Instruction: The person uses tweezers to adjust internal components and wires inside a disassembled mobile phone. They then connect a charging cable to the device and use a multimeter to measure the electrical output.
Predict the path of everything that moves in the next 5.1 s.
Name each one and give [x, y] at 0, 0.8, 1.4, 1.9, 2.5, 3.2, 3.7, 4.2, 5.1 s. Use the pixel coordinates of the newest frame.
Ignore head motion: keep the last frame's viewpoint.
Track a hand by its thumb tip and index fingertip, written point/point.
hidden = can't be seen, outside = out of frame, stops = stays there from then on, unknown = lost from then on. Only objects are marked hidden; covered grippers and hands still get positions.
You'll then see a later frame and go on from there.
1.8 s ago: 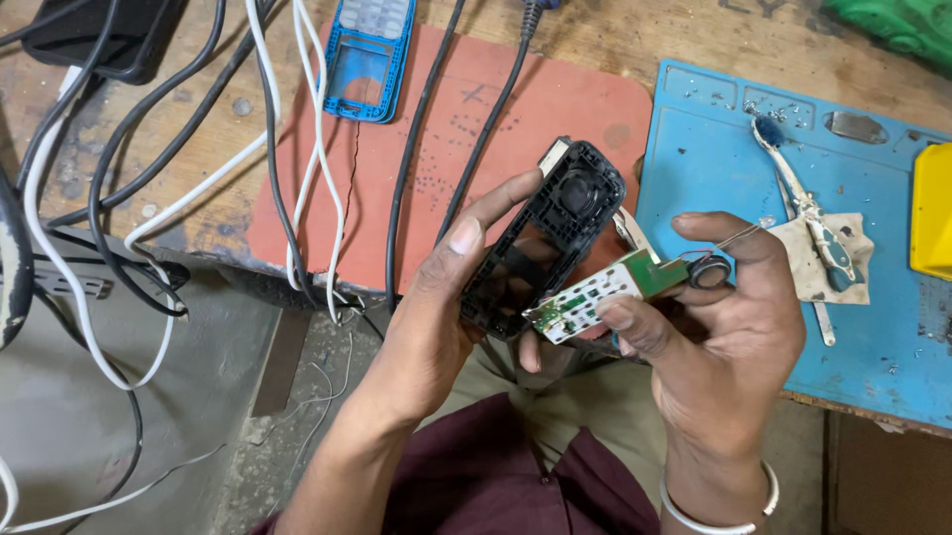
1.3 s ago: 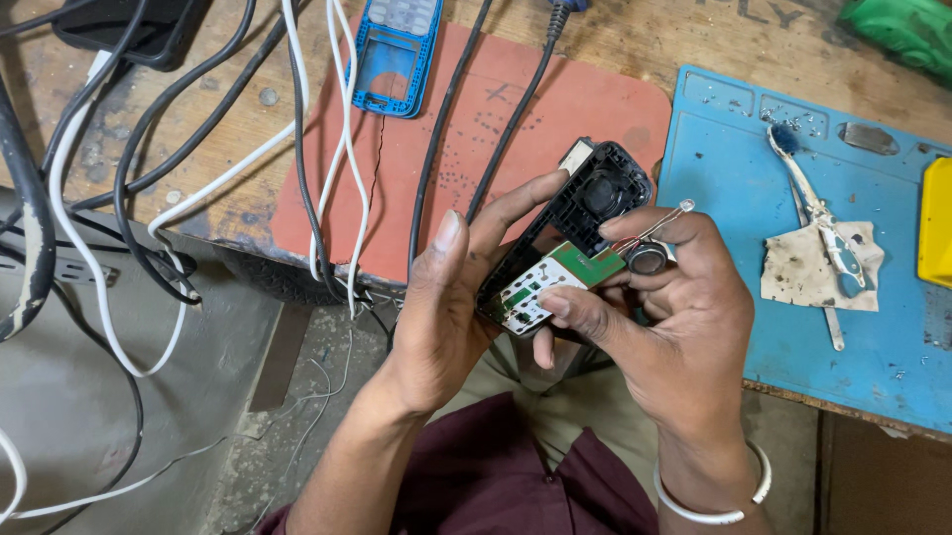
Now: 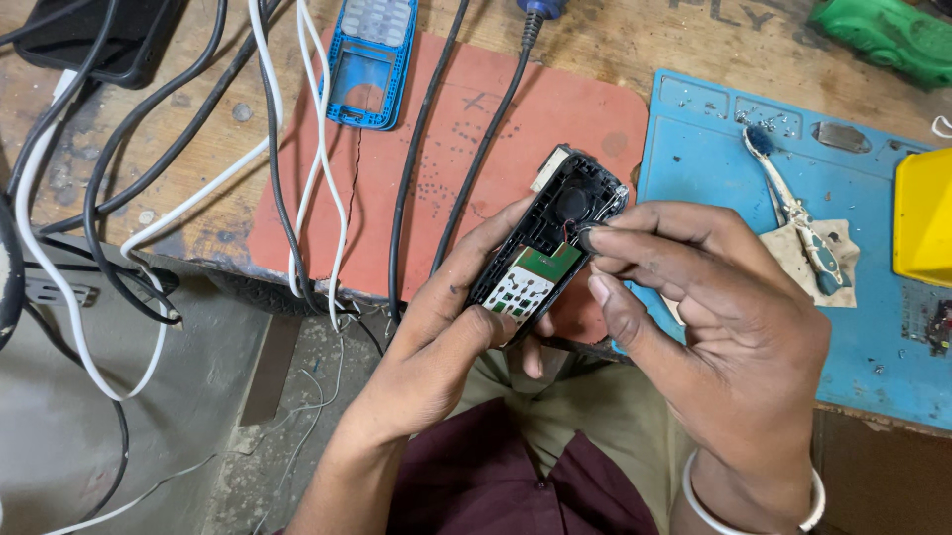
black phone housing: [550, 247] [514, 262] [513, 261] [509, 258] [505, 259] [511, 282] [499, 324] [501, 340] [501, 349]
green and white circuit board with wired speaker: [528, 285] [502, 297] [501, 296] [495, 294] [492, 292] [523, 318] [521, 356] [538, 384] [539, 385]
left hand: [501, 317]/[532, 207] [471, 326]/[510, 222] [465, 323]/[504, 224] [463, 320]/[501, 221] [467, 319]/[501, 219] [459, 332]/[514, 253] [457, 368]/[517, 293] [463, 382]/[472, 276] [455, 363]/[470, 288]
right hand: [610, 280]/[615, 233] [549, 222]/[560, 192] [547, 231]/[554, 201] [551, 224]/[562, 201] [545, 221]/[549, 203] [502, 347]/[549, 290] [503, 393]/[541, 319] [515, 414]/[563, 335] [512, 403]/[553, 338]

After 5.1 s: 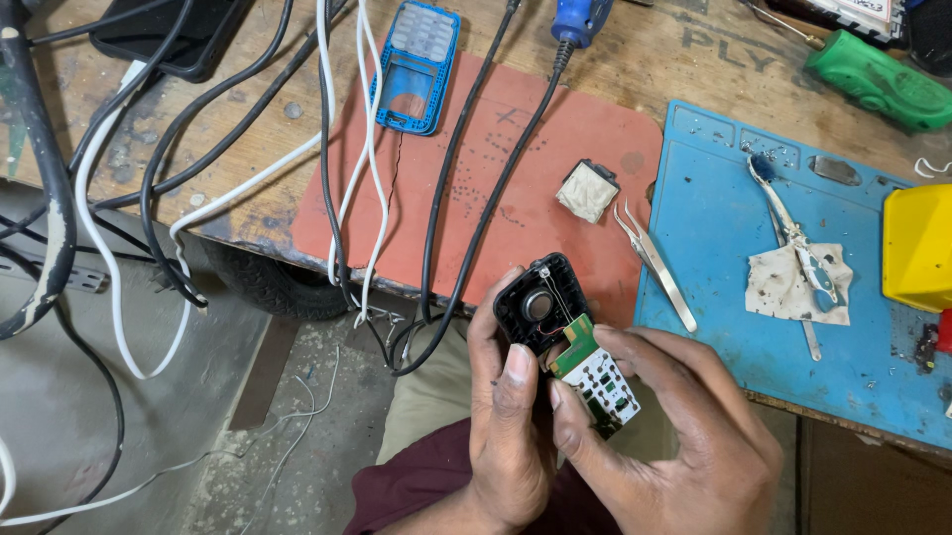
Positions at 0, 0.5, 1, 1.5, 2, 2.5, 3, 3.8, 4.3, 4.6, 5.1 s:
black phone housing: [553, 342] [556, 338] [564, 341] [574, 336] [574, 330] [568, 334] [572, 346] [604, 367] [617, 367] [627, 369] [624, 383]
green and white circuit board with wired speaker: [595, 377] [616, 380] [651, 383] [617, 375] [625, 372] [654, 382] [661, 396] [689, 411] [690, 418] [717, 423] hidden
left hand: [511, 351]/[519, 281] [515, 347]/[517, 275] [526, 346]/[529, 275] [547, 339]/[531, 269] [546, 326]/[525, 261] [536, 320]/[527, 284] [552, 315]/[549, 273] [593, 337]/[589, 299] [608, 349]/[605, 305] [622, 346]/[616, 304] [611, 365]/[627, 301]
right hand: [565, 396]/[611, 330] [577, 397]/[622, 326] [600, 399]/[642, 326] [582, 387]/[625, 321] [587, 386]/[629, 320] [607, 388]/[646, 325] [607, 398]/[640, 323] [620, 371]/[628, 344] [622, 387]/[643, 348] [656, 363]/[669, 323] [645, 361]/[656, 334]

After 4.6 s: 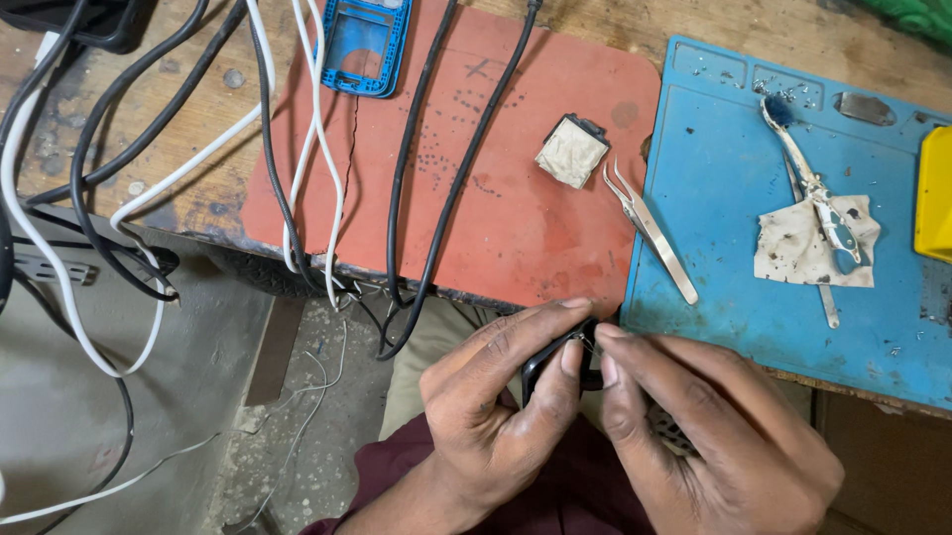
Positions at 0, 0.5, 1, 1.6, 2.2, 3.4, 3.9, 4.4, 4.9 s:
black phone housing: [577, 372] [568, 389] [571, 376] [551, 378] [514, 374] [586, 388] [535, 238] [533, 236] [517, 232]
green and white circuit board with wired speaker: [666, 431] hidden hidden hidden [576, 419] [683, 361] [610, 237] [583, 219] [566, 219]
left hand: [575, 346]/[568, 302] [552, 372]/[582, 298] [552, 365]/[571, 287] [514, 373]/[551, 289] [432, 330]/[478, 261] [599, 364]/[548, 266] [542, 213]/[483, 142] [515, 218]/[485, 185] [487, 190]/[490, 158]
right hand: [611, 364]/[623, 323] [598, 362]/[606, 336] [610, 364]/[614, 324] [572, 395]/[579, 329] [565, 454]/[604, 392] [669, 379]/[716, 307] [585, 251]/[622, 199] [569, 231]/[591, 185] [553, 239]/[572, 194]

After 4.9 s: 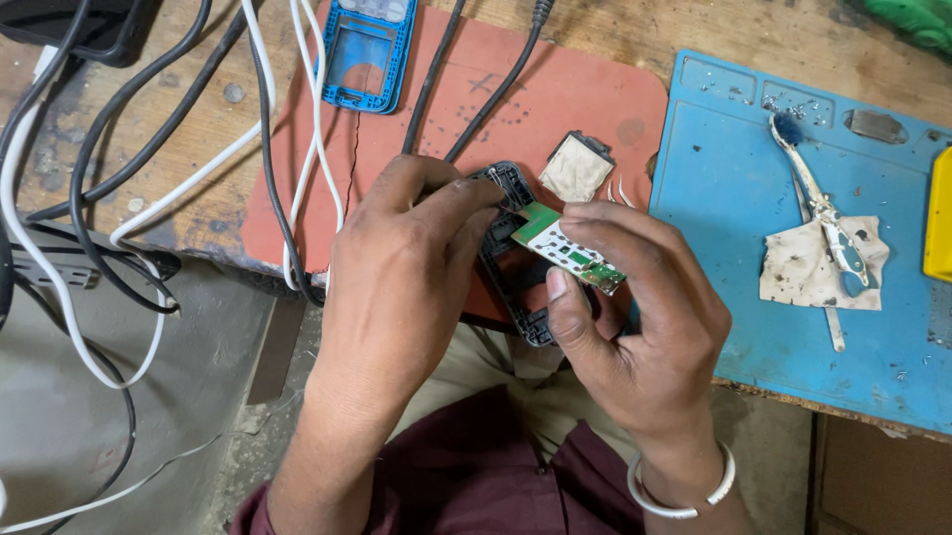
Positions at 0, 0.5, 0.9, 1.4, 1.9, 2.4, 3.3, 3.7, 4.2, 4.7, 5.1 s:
black phone housing: [518, 260] [521, 270] [549, 280] [549, 270] [547, 268] [550, 261] [554, 259] stops
green and white circuit board with wired speaker: [567, 250] [548, 279] [577, 273] [593, 290] [588, 288] [593, 273] [586, 278] stops
left hand: [487, 217]/[491, 185] [480, 230]/[488, 196] [486, 271]/[488, 238] [498, 266]/[488, 231] [499, 265]/[487, 230] [501, 263]/[502, 223] [501, 266]/[505, 211] [506, 270]/[512, 217] [516, 270]/[525, 222] [513, 273]/[525, 224] [504, 260]/[503, 217]
right hand: [554, 268]/[573, 224] [506, 330]/[534, 265] [558, 331]/[563, 265] [568, 331]/[571, 286] [569, 329]/[567, 285] [576, 324]/[571, 272] [568, 319]/[562, 278] [570, 323]/[564, 287] [576, 321]/[565, 282] [574, 322]/[559, 278] [575, 321]/[561, 273]

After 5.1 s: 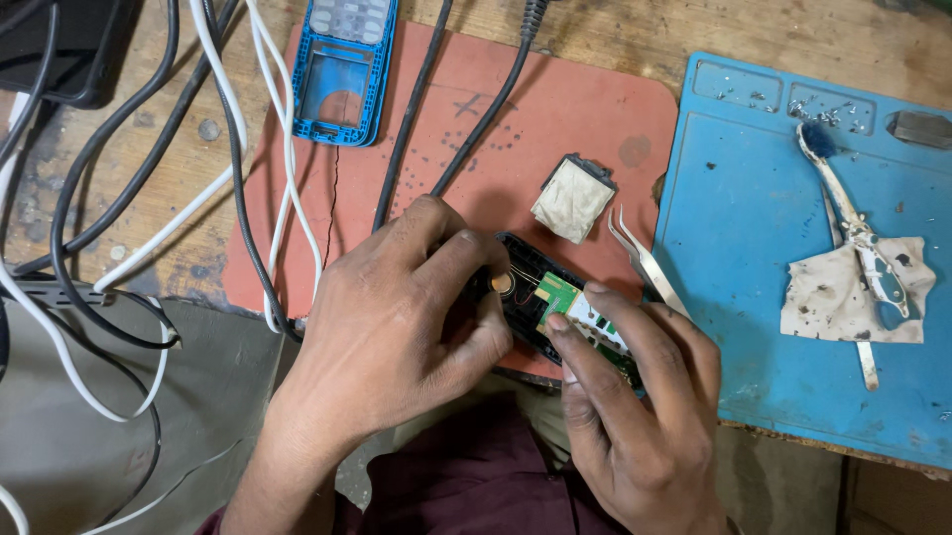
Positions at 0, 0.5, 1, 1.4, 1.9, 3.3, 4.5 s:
black phone housing: [553, 306] [555, 307] [552, 307] [552, 309] [552, 308] [550, 304] [566, 321]
left hand: [491, 310]/[489, 263] [510, 305]/[479, 263] [498, 301]/[499, 266] [493, 294]/[485, 267] [497, 292]/[493, 267] [556, 397]/[508, 279] [558, 396]/[526, 273]
right hand: [576, 367]/[557, 321] [573, 367]/[562, 324] [573, 366]/[562, 323] [576, 367]/[563, 325] [579, 367]/[562, 325] [585, 369]/[564, 321] [585, 396]/[640, 348]

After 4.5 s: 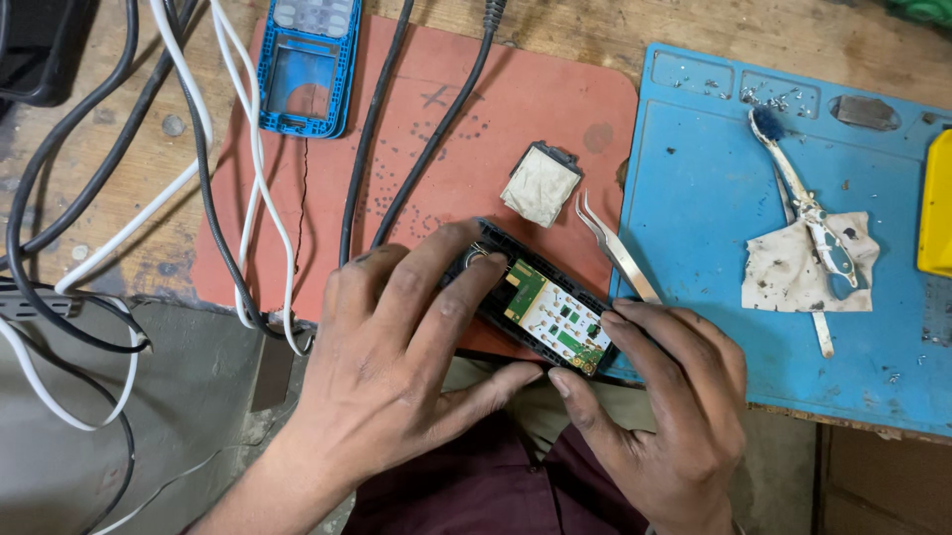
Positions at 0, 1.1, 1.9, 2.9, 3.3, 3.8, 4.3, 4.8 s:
black phone housing: [538, 300] [546, 494] [490, 513] [507, 513] [519, 526] [525, 511] [520, 499] [517, 492]
green and white circuit board with wired speaker: [558, 318] [527, 457] [482, 475] [504, 477] [521, 491] [525, 483] [523, 478] [521, 475]
curved metal tweezers: [620, 257] [620, 257] [633, 261] [756, 467] [736, 458] [698, 362] [740, 447] [696, 436]
left hand: [532, 372]/[497, 253] [497, 441]/[555, 369] [427, 412]/[517, 378] [454, 414]/[510, 393] [477, 423]/[539, 409] [482, 431]/[542, 410] [475, 463]/[517, 367] [486, 494]/[532, 431]
right hand: [560, 373]/[609, 324] [556, 489]/[616, 369] [640, 306]/[670, 288] [660, 509]/[686, 460] [649, 526]/[648, 469] [650, 443]/[645, 391] [627, 511]/[686, 473] [558, 480]/[642, 469]

